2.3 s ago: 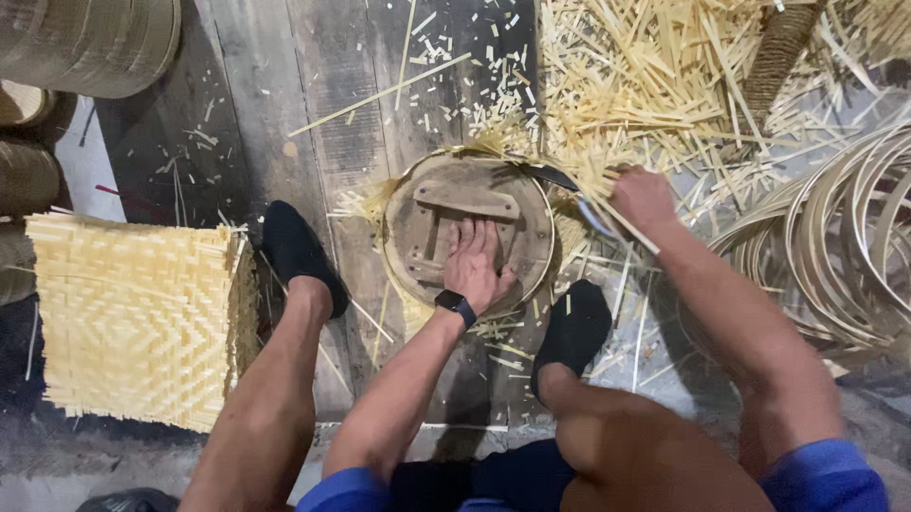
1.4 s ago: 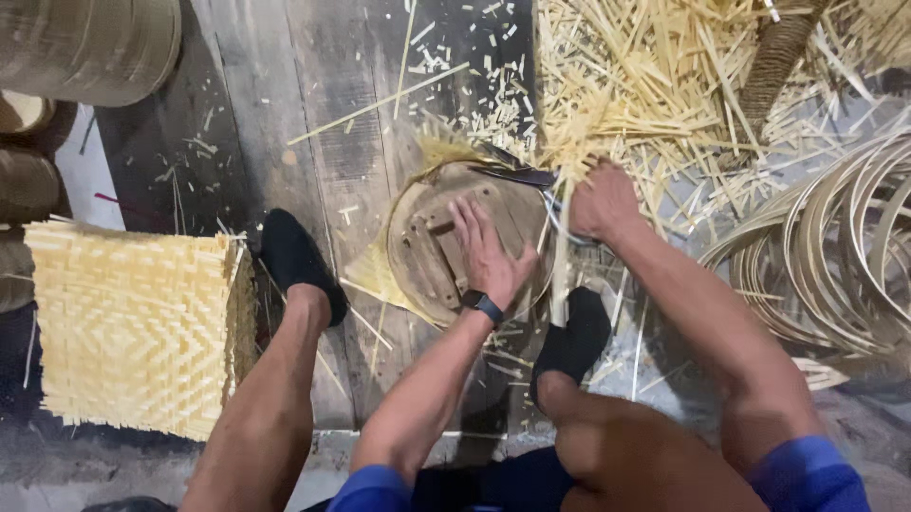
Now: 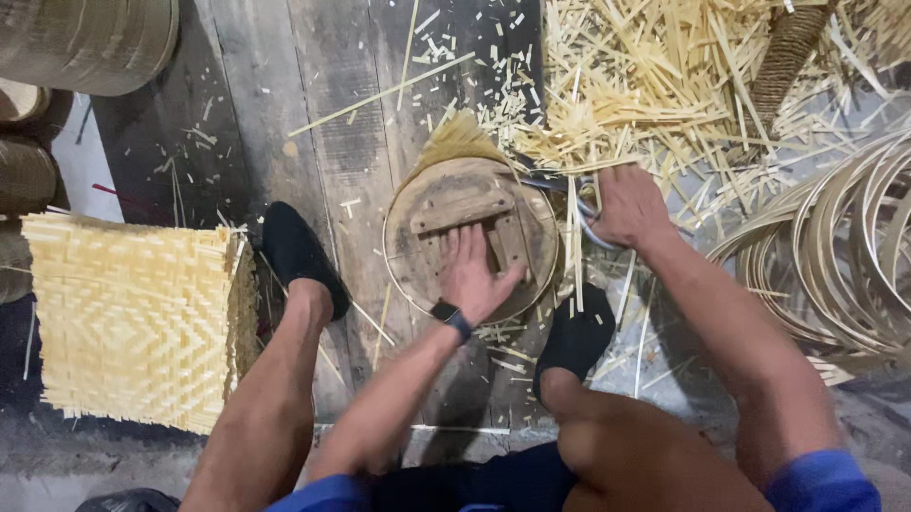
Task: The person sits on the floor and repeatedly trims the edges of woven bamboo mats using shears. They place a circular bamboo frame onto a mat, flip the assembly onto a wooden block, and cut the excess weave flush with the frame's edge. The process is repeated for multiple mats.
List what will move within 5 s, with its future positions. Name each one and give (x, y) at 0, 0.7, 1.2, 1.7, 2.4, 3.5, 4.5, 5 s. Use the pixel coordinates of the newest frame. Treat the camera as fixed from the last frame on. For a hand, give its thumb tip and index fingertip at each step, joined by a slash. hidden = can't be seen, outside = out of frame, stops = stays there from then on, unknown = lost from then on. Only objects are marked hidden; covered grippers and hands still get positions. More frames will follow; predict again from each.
metal shears: (576, 196) (573, 196) (581, 181) (546, 172) (548, 174) (672, 101) (628, 171) (628, 171)
round wooden mold block: (470, 238) (475, 232) (478, 230) (479, 237) (476, 242) (480, 243) (480, 241) (485, 226)
bamboo hoop: (470, 239) (475, 234) (479, 232) (479, 237) (476, 242) (480, 242) (480, 241) (485, 226)
bunch of bamboo offcuts: (598, 125) (598, 125) (598, 125) (598, 125) (598, 125) (735, 8) (664, 58) (664, 58)
left hand: (518, 263)/(471, 221) (532, 264)/(499, 220) (512, 293)/(508, 238) (491, 306)/(512, 253) (478, 307)/(509, 268) (493, 173)/(489, 151) (413, 201)/(408, 205) (450, 303)/(446, 301)
right hand: (590, 214)/(611, 185) (593, 200)/(609, 187) (591, 186)/(612, 175) (592, 187)/(594, 157) (582, 185)/(592, 166) (669, 107)/(696, 112) (553, 260)/(557, 257) (567, 250)/(570, 247)

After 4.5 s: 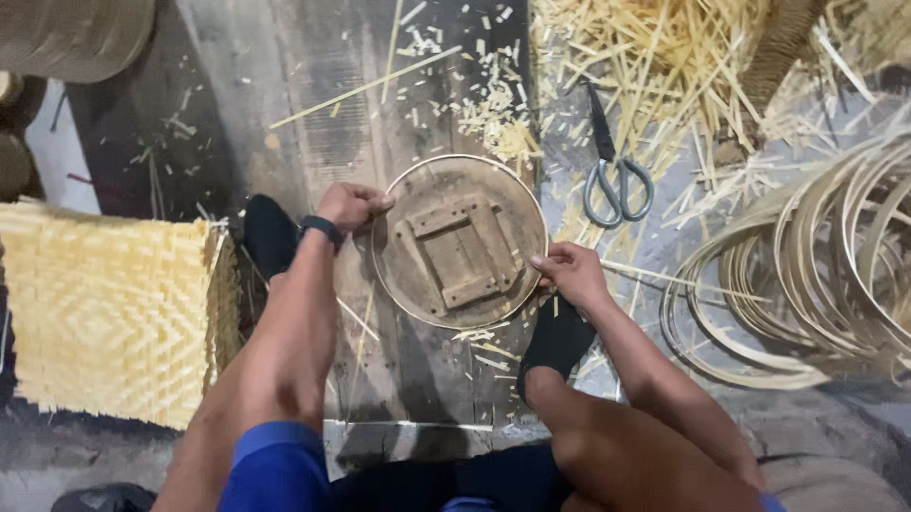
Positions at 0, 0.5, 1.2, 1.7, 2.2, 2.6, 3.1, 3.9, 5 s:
round wooden mold block: (460, 242) (465, 226) (469, 228) (476, 225) (468, 235) (430, 235) (580, 258) (428, 239) hidden
bamboo hoop: (460, 242) (465, 226) (469, 228) (476, 225) (468, 235) (430, 231) (419, 172) hidden hidden
woven bamboo mat: (105, 313) (105, 313) (105, 313) (105, 313) (105, 313) (105, 313) (105, 313) (105, 313) (397, 251)
left hand: (393, 199)/(389, 202) (430, 302)/(426, 300) (430, 285)/(431, 287) (432, 284)/(432, 290) (425, 279)/(441, 287) (369, 281)/(384, 264) (413, 238)/(419, 224) (293, 244)/(279, 230) (455, 339)/(462, 324)
right hand: (533, 260)/(536, 257) (546, 251)/(549, 247) (565, 249)/(568, 251) (592, 244)/(586, 261) (481, 281)/(501, 226) (428, 269)/(445, 230) (613, 303)/(600, 281) (525, 249)/(516, 263) (558, 240)/(543, 246)

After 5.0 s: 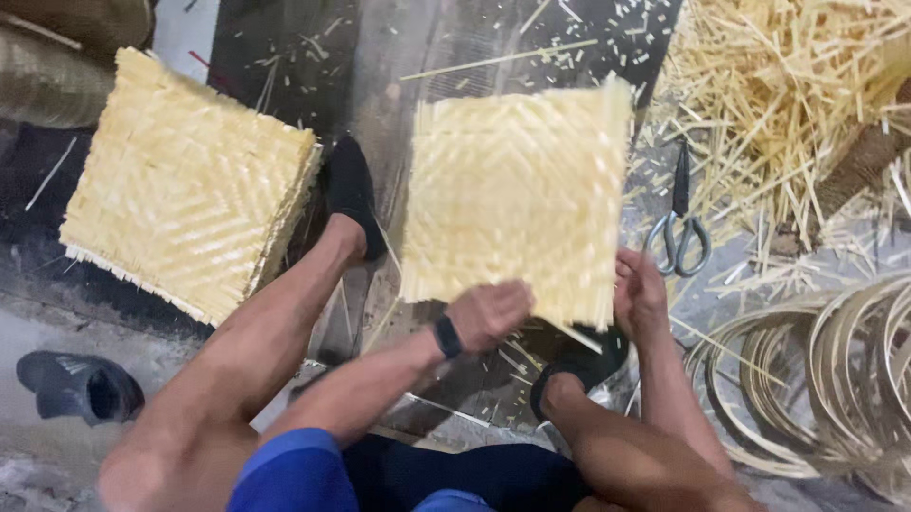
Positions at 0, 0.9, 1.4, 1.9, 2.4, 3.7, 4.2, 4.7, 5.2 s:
woven bamboo mat: (515, 203) (535, 208) (548, 209) (542, 209) stops
bamboo hoop: hidden hidden hidden hidden hidden outside (631, 279) (585, 263) (586, 226)
left hand: (517, 310)/(532, 296) (455, 214)/(436, 214) (473, 230)/(463, 226) (459, 231)/(447, 234) (456, 225)/(447, 212) (489, 180)/(449, 133) (521, 134)/(541, 138) (454, 153)/(448, 191) (438, 168)/(436, 207)
right hand: (628, 255)/(606, 259) (525, 264)/(535, 221) (534, 271)/(544, 230) (527, 274)/(536, 231) (529, 274)/(538, 228) outside (825, 382)/(794, 330) (734, 203)/(712, 181) (775, 204)/(752, 250)

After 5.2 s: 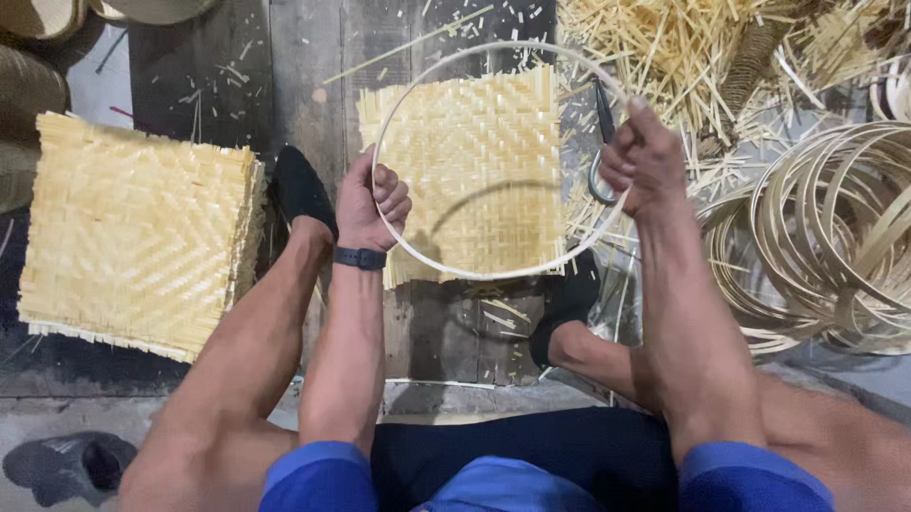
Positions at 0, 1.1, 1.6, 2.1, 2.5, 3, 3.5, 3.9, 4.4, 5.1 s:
bamboo hoop: (504, 159) (467, 181) (467, 176) (469, 178) (474, 180) (472, 171) (473, 165) (469, 162) (464, 171) (468, 184)
left hand: (366, 148)/(373, 181) (367, 182)/(369, 175) (382, 190)/(375, 186) (387, 191)/(379, 191) (395, 195)/(389, 197) (414, 150)/(399, 130) (449, 103)/(447, 102) (449, 99)/(446, 107) (448, 99)/(439, 118) (447, 114)/(437, 129)
right hand: (639, 95)/(637, 139) (551, 162)/(558, 149) (551, 169)/(556, 157) (552, 176)/(558, 166) (554, 177)/(557, 169) (486, 217)/(506, 172) (440, 258)/(442, 216) (476, 102)/(476, 102) (515, 117)/(519, 138) (500, 109)/(503, 138)

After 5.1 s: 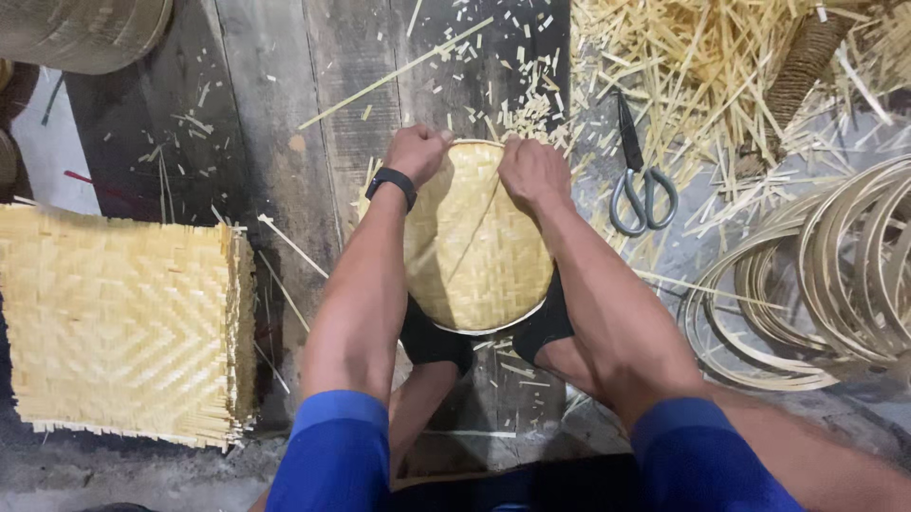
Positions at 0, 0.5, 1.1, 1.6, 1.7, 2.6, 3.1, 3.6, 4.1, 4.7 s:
round wooden mold block: hidden hidden hidden hidden hidden hidden hidden hidden (473, 241) (501, 247)
woven bamboo mat: (474, 235) (475, 238) (488, 242) (474, 241) (476, 239) (475, 247) (475, 263) (475, 263) (469, 219) (506, 246)
bamboo hoop: (475, 236) (477, 239) (488, 243) (474, 242) (474, 241) (475, 250) (476, 265) (476, 265) (474, 230) (504, 251)
left hand: (447, 136)/(435, 152) (447, 137)/(434, 152) (384, 166)/(361, 154) (369, 196)/(387, 219) (371, 195)/(388, 219) (375, 195)/(382, 211) (367, 199)/(362, 203) (358, 231)/(356, 229) (338, 251)/(357, 233) (476, 251)/(434, 212)
right hand: (511, 135)/(516, 163) (535, 153)/(536, 180) (410, 147)/(430, 160) (386, 174)/(434, 173) (387, 175)/(433, 178) (445, 168)/(463, 189) (644, 243)/(644, 241) (595, 260)/(604, 239) (635, 224)/(607, 224) (523, 251)/(568, 198)

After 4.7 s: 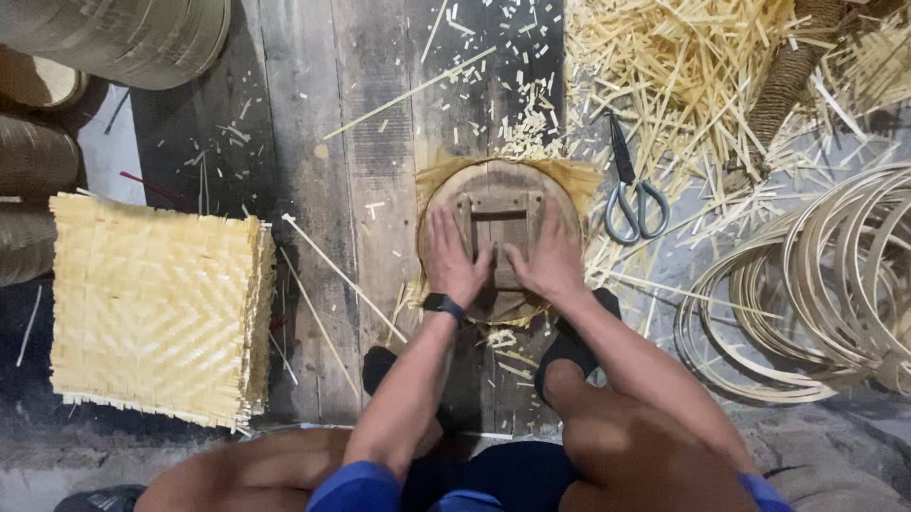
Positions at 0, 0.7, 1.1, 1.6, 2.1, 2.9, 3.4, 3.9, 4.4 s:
metal shears: (629, 186) (627, 182) (621, 208) (586, 224) (591, 224) (599, 206) (607, 207) (596, 213) (576, 203)
round wooden mold block: (500, 239) (501, 243) (495, 224) (489, 214) (499, 220) (502, 226) (505, 229) (501, 228) (505, 238)
woven bamboo mat: (501, 235) (504, 243) (498, 220) (492, 211) (502, 219) (505, 225) (508, 225) (502, 226) (505, 234)
bamboo hoop: (500, 239) (503, 244) (498, 223) (492, 213) (502, 219) (505, 227) (508, 230) (504, 228) (508, 237)
left hand: (478, 244)/(439, 206) (493, 245)/(453, 209) (524, 270)/(541, 211) (547, 229)/(500, 198) (552, 255)/(514, 209) (516, 280)/(527, 229) (528, 271)/(517, 218) (540, 264)/(515, 200) (526, 290)/(537, 220)
right hand: (518, 242)/(559, 192) (628, 211)/(650, 196) (622, 249)/(640, 228) (587, 237)/(613, 229) (596, 232)/(619, 225) (609, 225)/(627, 213) (613, 219)/(632, 212) (600, 229)/(623, 218) (593, 221)/(621, 215)

